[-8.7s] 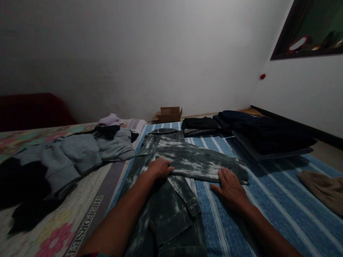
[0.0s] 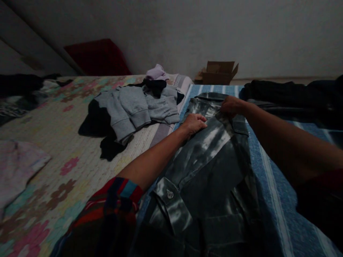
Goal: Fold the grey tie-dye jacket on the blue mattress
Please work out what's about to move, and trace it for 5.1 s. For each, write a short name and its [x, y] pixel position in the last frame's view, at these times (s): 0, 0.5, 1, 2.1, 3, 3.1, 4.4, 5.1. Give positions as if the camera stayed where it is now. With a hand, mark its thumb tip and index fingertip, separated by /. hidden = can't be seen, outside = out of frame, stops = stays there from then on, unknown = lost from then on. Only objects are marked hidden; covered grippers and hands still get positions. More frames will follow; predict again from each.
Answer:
grey tie-dye jacket: [208, 166] [204, 160] [204, 157] [204, 164] [206, 169] [205, 170] [203, 173] [201, 172]
left hand: [207, 128]/[207, 124] [189, 148]/[188, 146] [177, 166]/[172, 166] [171, 179]/[169, 173] [172, 181]/[169, 172] [172, 181]/[169, 172] [162, 194]/[167, 192] [185, 215]/[188, 188]

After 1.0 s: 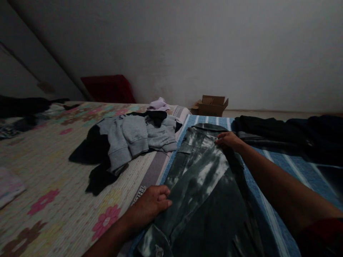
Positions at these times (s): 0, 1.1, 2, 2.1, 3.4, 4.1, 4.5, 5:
grey tie-dye jacket: [204, 191] [204, 202] [206, 208] [205, 209] [203, 214] [201, 212] [203, 204] [203, 198]
left hand: [175, 204]/[169, 203] [167, 222]/[165, 213] [168, 225]/[165, 211] [168, 225]/[165, 211] [155, 245]/[161, 241] outside/[186, 236] [197, 239]/[191, 202] [195, 236]/[189, 200]

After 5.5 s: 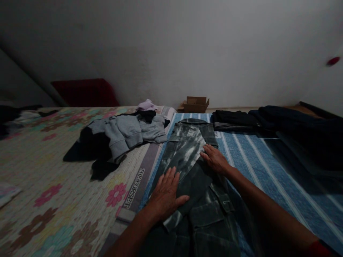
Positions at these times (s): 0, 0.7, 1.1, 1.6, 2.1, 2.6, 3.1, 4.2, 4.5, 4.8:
grey tie-dye jacket: [190, 171] [188, 167] [188, 166] [189, 162] stops
left hand: [186, 197]/[180, 175] [187, 177]/[184, 161] [200, 146]/[201, 140] [205, 141]/[200, 135] stops
right hand: [200, 155]/[200, 150] [191, 165]/[196, 153] [190, 166]/[195, 152] [189, 166]/[195, 152] stops

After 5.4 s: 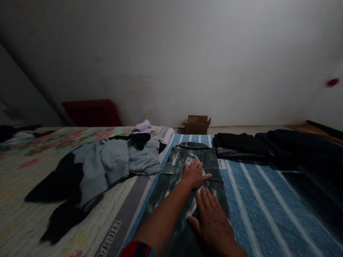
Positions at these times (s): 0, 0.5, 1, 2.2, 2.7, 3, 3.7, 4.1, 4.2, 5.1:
grey tie-dye jacket: [188, 204] [188, 204] [188, 204] [186, 229] [189, 217] [186, 211] [189, 209] [189, 210] [187, 214] [186, 220]

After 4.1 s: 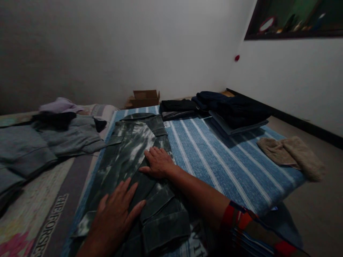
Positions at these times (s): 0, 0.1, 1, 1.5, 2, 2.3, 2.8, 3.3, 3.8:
grey tie-dye jacket: [136, 165] [136, 168] [135, 172] [133, 175] [130, 177] [133, 175] [133, 176] stops
left hand: [140, 202]/[137, 185] [141, 202]/[138, 186] [140, 208]/[138, 192] [128, 230]/[131, 211] outside/[120, 247] outside/[117, 251] outside/[117, 254] outside/[118, 254] outside/[111, 246]
right hand: [138, 170]/[145, 152] [137, 171]/[144, 153] [138, 174]/[145, 156] [142, 173]/[146, 156] [146, 240]/[137, 214] outside/[133, 256] outside outside [146, 256]/[120, 256]

